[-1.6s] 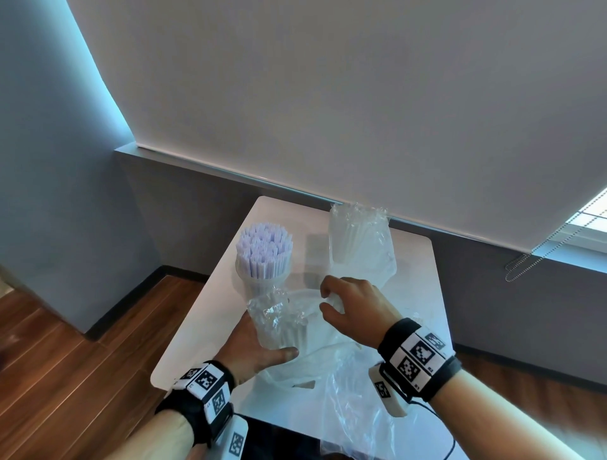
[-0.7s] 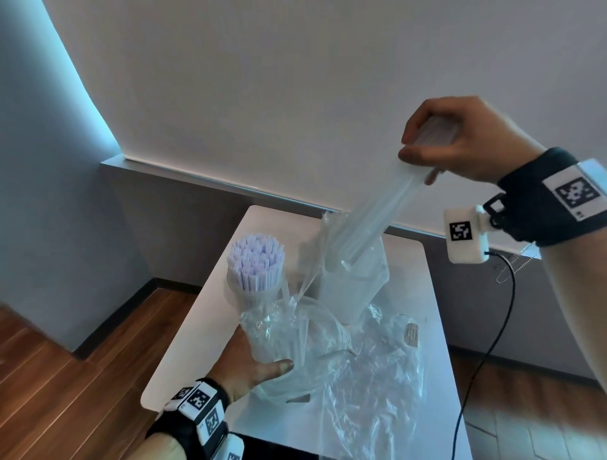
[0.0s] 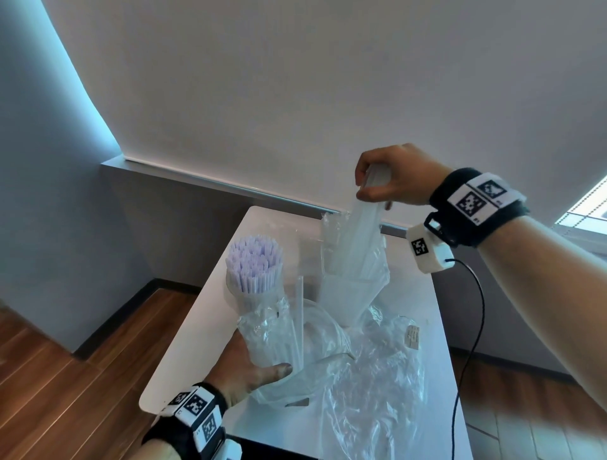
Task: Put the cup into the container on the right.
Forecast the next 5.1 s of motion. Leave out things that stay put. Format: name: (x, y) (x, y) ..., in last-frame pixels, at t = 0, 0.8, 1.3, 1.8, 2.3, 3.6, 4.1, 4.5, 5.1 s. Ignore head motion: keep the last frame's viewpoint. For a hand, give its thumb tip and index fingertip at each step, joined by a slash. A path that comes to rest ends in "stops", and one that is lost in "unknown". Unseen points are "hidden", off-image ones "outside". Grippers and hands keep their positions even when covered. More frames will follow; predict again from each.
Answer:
bunch of clear wrapped straws: hidden hidden hidden hidden hidden (302, 320) (306, 335) (315, 330) (330, 307)
left hand: (297, 369)/(276, 322) (297, 372)/(276, 324) (297, 371)/(276, 325) (297, 371)/(276, 322) (298, 371)/(276, 321) (294, 349)/(284, 312) (297, 353)/(284, 316) (295, 349)/(278, 314) (295, 351)/(277, 317)
right hand: (358, 193)/(361, 185) (350, 269)/(343, 229) (325, 265)/(317, 232) (319, 244)/(331, 246) (337, 219)/(327, 208) (292, 327)/(282, 291) (290, 331)/(290, 315) (307, 312)/(302, 301) (325, 259)/(336, 249)

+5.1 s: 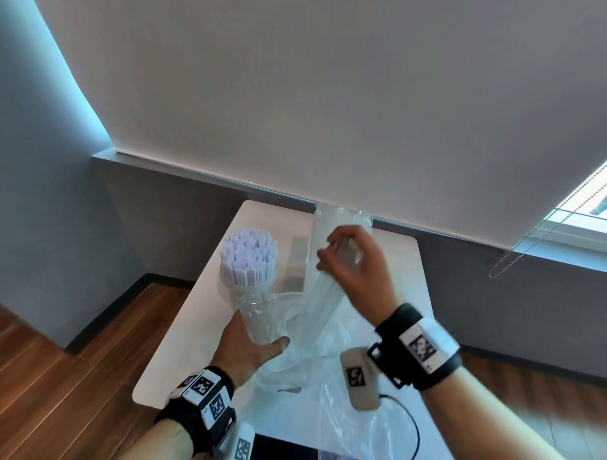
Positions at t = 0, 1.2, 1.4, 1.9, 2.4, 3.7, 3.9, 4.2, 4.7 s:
bunch of clear wrapped straws: (323, 299) (368, 198) (371, 200) (356, 193) hidden hidden hidden hidden hidden
bunch of clear wrapped straws: (260, 320) (263, 322) (263, 322) (266, 324) (264, 323) (265, 331) (260, 330) (263, 329) (266, 328)
left hand: (288, 343)/(271, 309) (290, 344)/(272, 309) (291, 345)/(272, 308) (293, 346)/(275, 307) (291, 346)/(272, 310) (295, 344)/(285, 316) (293, 342)/(284, 316) stops
right hand: (318, 251)/(330, 241) (367, 137)/(372, 128) (375, 139)/(377, 128) (361, 135)/(364, 125) (310, 237)/(304, 222) (288, 334)/(278, 310) (285, 334)/(286, 314) (286, 327)/(283, 316) (288, 320)/(293, 312)

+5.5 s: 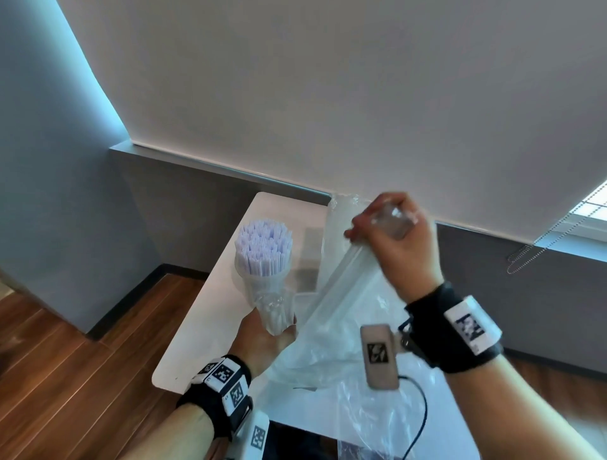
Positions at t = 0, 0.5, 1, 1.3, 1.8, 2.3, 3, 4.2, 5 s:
bunch of clear wrapped straws: (347, 277) (383, 194) (351, 241) hidden hidden hidden hidden hidden hidden
bunch of clear wrapped straws: (276, 315) (277, 317) (278, 319) (278, 319) (281, 320) (283, 324) (325, 326) (380, 211) (357, 220)
left hand: (297, 327)/(292, 321) (297, 328)/(293, 320) (297, 328)/(291, 320) (297, 330)/(291, 322) (302, 328)/(293, 316) (302, 327)/(302, 318) (314, 374)/(309, 308) (320, 263)/(328, 248) (338, 262)/(333, 258)
right hand: (359, 222)/(373, 211) (393, 146)/(410, 126) (338, 220)/(340, 206) (339, 234)/(331, 213) (326, 254)/(322, 227) (265, 327)/(283, 315) (317, 321)/(324, 314) (403, 184)/(403, 178) (354, 180)/(356, 178)

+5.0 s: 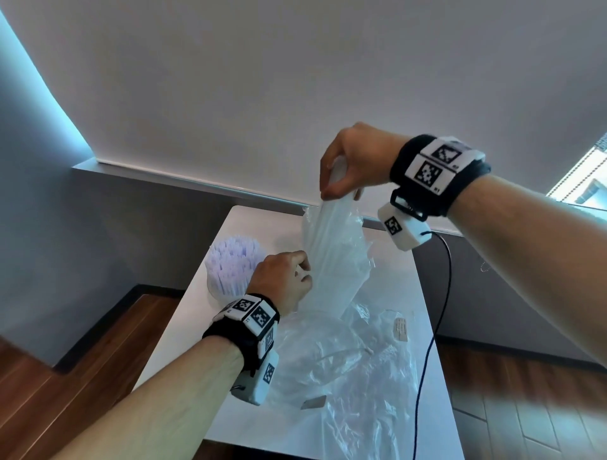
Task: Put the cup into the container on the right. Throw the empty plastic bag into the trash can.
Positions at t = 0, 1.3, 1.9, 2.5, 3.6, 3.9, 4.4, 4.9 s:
left hand: (312, 276)/(308, 271) (316, 276)/(311, 273) (312, 277)/(325, 242) (324, 232)/(314, 207) (335, 244)/(337, 222) (334, 260)/(336, 249) (351, 259)/(347, 228) (344, 289)/(345, 273)
right hand: (321, 194)/(323, 192) (297, 245)/(287, 228) (361, 225)/(353, 217) (346, 222)/(355, 207) (357, 255)/(359, 230) (341, 272)/(339, 264) (343, 260)/(349, 223) (379, 293)/(365, 272)

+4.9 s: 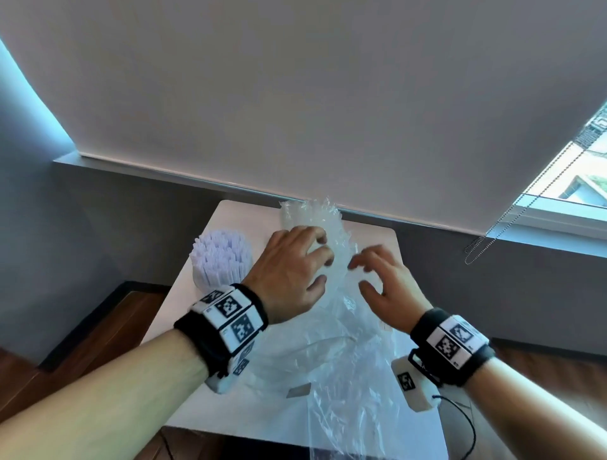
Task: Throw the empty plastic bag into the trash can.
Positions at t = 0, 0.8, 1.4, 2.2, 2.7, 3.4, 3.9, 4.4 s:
clear plastic bag with sticker: (299, 353) (300, 355) (319, 296) (337, 274) (318, 263) (343, 329) (333, 280) (337, 285)
left hand: (327, 279)/(328, 264) (309, 332)/(324, 290) (295, 271)/(288, 222) (263, 302)/(253, 206) (324, 269)/(308, 197) (273, 290)/(289, 297) (329, 326)/(327, 294) (303, 273)/(328, 241)
right hand: (362, 284)/(349, 263) (362, 273)/(357, 265) (386, 260)/(368, 255) (401, 290)/(413, 250) (335, 323)/(311, 268) (364, 295)/(378, 303) (395, 260)/(346, 236) (349, 285)/(348, 251)

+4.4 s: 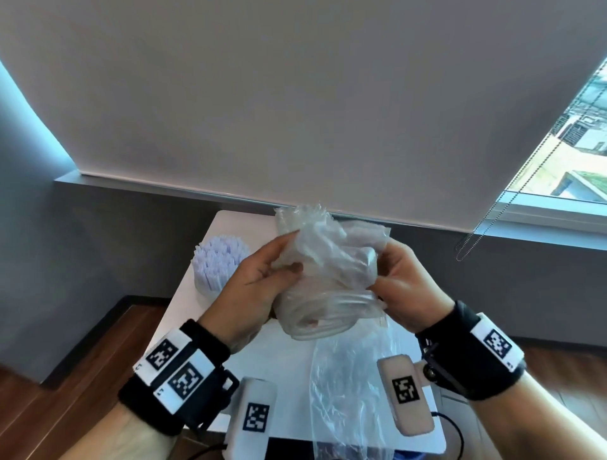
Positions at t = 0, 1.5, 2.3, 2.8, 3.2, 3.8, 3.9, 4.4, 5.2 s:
clear plastic bag with sticker: (328, 278) (281, 329) (293, 325) (286, 316) (289, 317) (274, 259) (303, 287) (309, 290) (287, 296)
clear zip plastic bag with label: (353, 384) (361, 355) (345, 308) (346, 330) (343, 332) (348, 301) (350, 298) (352, 289) (360, 313)
left hand: (298, 270)/(318, 238) (316, 349)/(292, 327) (299, 313)/(307, 309) (284, 294)/(294, 279) (311, 310)/(296, 284) (290, 304)/(272, 245) (291, 319)/(290, 268) (311, 311)/(313, 267) (258, 250)/(285, 272)
right hand: (339, 278)/(338, 248) (410, 328)/(411, 322) (390, 311)/(386, 284) (387, 298)/(394, 278) (408, 292)/(400, 304) (377, 310)/(371, 284) (380, 304)/(374, 274) (395, 298)/(375, 262) (446, 282)/(423, 306)

